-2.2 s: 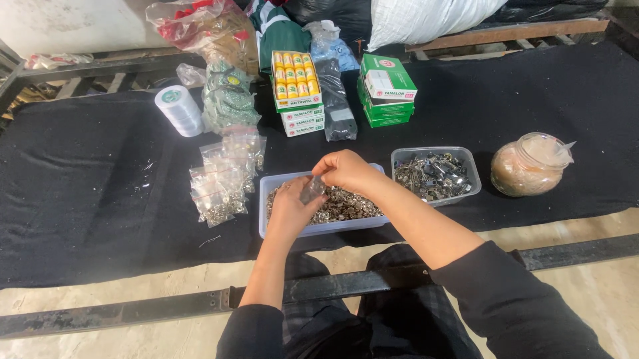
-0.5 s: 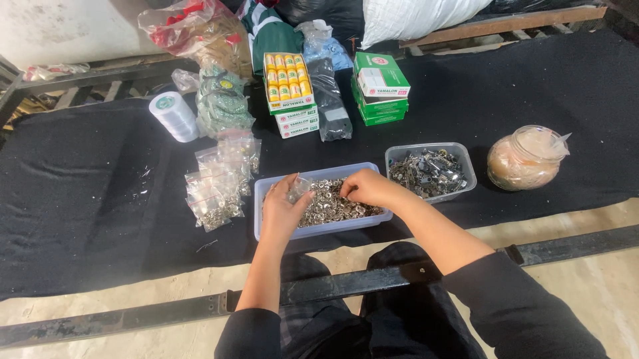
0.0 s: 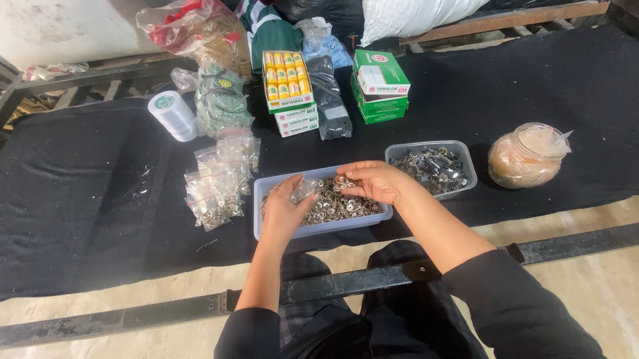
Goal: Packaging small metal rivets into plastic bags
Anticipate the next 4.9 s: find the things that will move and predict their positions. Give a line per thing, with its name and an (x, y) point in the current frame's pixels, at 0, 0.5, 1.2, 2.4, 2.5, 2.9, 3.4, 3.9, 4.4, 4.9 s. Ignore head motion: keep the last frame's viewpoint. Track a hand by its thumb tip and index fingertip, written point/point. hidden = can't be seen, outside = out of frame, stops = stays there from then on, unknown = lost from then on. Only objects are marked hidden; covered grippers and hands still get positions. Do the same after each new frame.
small clear zip bag: (303, 190) (304, 191) (304, 190) (284, 187) (279, 190) (285, 189) (306, 198) (318, 201) (332, 222) (330, 236)
left hand: (316, 198)/(302, 177) (318, 200)/(304, 180) (319, 199)/(303, 180) (290, 182)/(288, 169) (276, 178)/(279, 169) (274, 178)/(281, 168) (285, 187)/(302, 171) (324, 213)/(325, 184) (329, 212)/(334, 204) (326, 227)/(331, 228)
right hand: (345, 176)/(338, 169) (326, 173)/(318, 163) (317, 177)/(305, 172) (341, 212)/(330, 200) (347, 212)/(336, 205) (350, 194)/(343, 196) (327, 192)/(322, 186) (326, 193)/(327, 192) (338, 208)/(339, 210) (341, 227)/(339, 226)

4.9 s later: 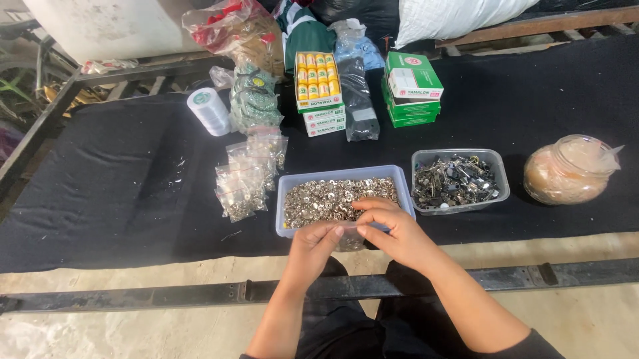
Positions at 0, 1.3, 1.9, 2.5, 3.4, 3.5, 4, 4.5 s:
small clear zip bag: (348, 237) (270, 250) (204, 203) (210, 161) stops
left hand: (346, 228)/(350, 230) (258, 248)/(262, 239) (194, 195)/(203, 197) (208, 158)/(209, 154) (208, 157)/(190, 161) (208, 160)/(187, 165) (251, 185)/(213, 168) (320, 214)/(319, 192)
right hand: (360, 230)/(359, 228) (380, 245)/(377, 218) (397, 250)/(397, 228) (396, 252)/(397, 229) (397, 251)/(399, 228) (397, 251)/(399, 228) (397, 249)/(399, 228) (484, 204)/(481, 194)

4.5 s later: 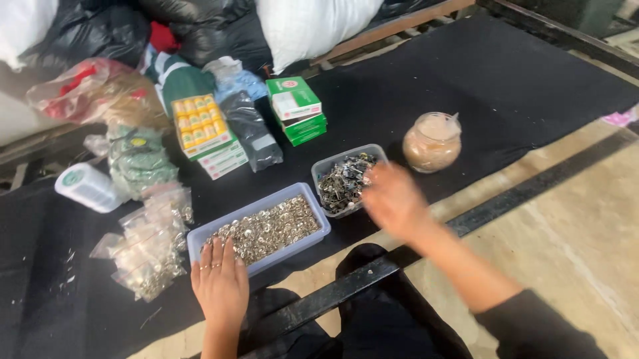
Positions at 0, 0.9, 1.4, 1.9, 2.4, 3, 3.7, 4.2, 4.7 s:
small clear zip bag: hidden (441, 118) (283, 175) (259, 210) (246, 214) (246, 223) (264, 227) (269, 233) (268, 234)
left hand: (238, 262)/(230, 241) (239, 261)/(232, 243) (250, 228)/(235, 206) (246, 227)/(243, 203) (228, 224)/(231, 206) (249, 224)/(247, 227) (269, 233)/(264, 236) (274, 235)/(267, 235) (269, 232)/(269, 228)
right hand: (371, 199)/(366, 191) (457, 105)/(451, 104) (316, 154)/(311, 152) (282, 199)/(280, 205) (274, 212)/(271, 211) (273, 216)/(265, 203) (271, 232)/(271, 231) (275, 235)/(274, 235) (274, 236)/(263, 229)

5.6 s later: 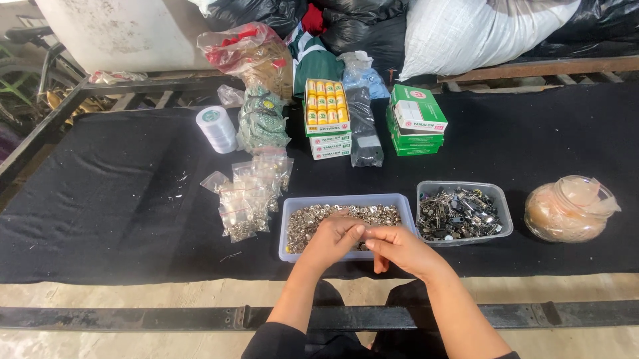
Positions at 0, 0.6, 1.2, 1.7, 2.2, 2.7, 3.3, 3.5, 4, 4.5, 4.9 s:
small clear zip bag: (365, 233) (371, 262) (378, 301) (370, 331) (366, 339) (364, 340) (362, 351) (362, 353) (364, 336) (303, 210) (315, 206)
left hand: (365, 226)/(375, 227) (369, 232)/(375, 235) (376, 319)/(390, 300) (379, 355)/(386, 334) outside/(384, 335) outside/(375, 339) outside/(368, 351) outside/(368, 353) outside/(372, 342) (319, 224)/(305, 196) (327, 216)/(312, 192)
right hand: (368, 245)/(354, 233) (362, 253)/(354, 255) (385, 323)/(380, 320) outside outside outside outside outside outside (385, 243)/(376, 224) (366, 242)/(358, 226)

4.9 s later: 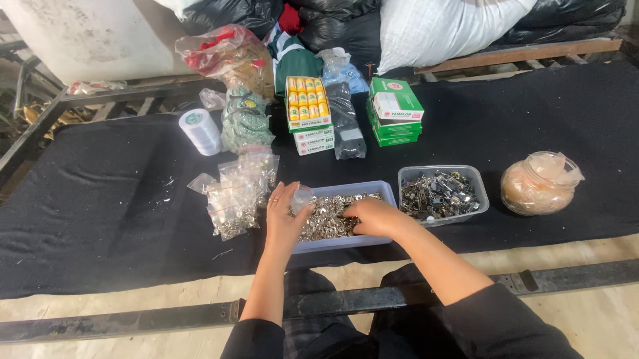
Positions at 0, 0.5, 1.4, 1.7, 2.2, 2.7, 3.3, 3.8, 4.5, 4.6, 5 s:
small clear zip bag: (301, 199) (311, 205) (304, 203) (303, 204) (319, 209) (322, 207) (321, 208) (326, 211) stops
left hand: (313, 208)/(297, 187) (321, 213)/(309, 190) (317, 211)/(301, 189) (317, 212)/(301, 189) (326, 220)/(318, 196) (328, 217)/(320, 199) (331, 219)/(322, 199) stops
right hand: (352, 231)/(344, 217) (321, 201)/(321, 204) (342, 227)/(336, 209) (354, 230)/(347, 222) (356, 215)/(350, 213) (353, 220)/(342, 206) (353, 216)/(348, 209) (351, 201)/(345, 193) (344, 206)/(335, 193) (344, 205)/(334, 192) (343, 204)/(328, 192)

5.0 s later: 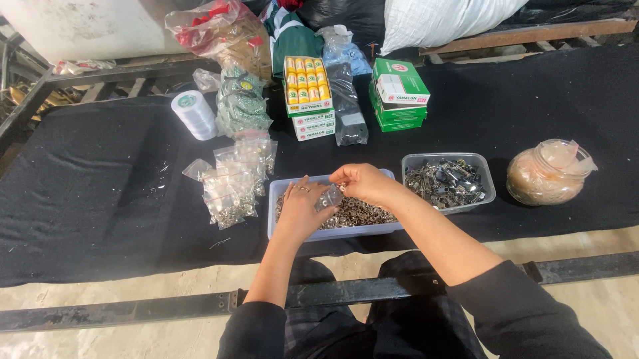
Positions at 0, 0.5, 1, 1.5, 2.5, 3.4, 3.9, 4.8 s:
small clear zip bag: (329, 197) (327, 196) (310, 187) (317, 191) (325, 194) stops
left hand: (336, 211)/(329, 189) (335, 209)/(326, 188) (325, 196)/(314, 179) (329, 200)/(314, 182) (334, 206)/(322, 187) stops
right hand: (347, 193)/(331, 179) (346, 192)/(326, 177) (348, 219)/(341, 199) (362, 208)/(357, 209) (343, 187)/(334, 177) (343, 187)/(331, 182) (359, 220)/(348, 212) (353, 182)/(343, 171)

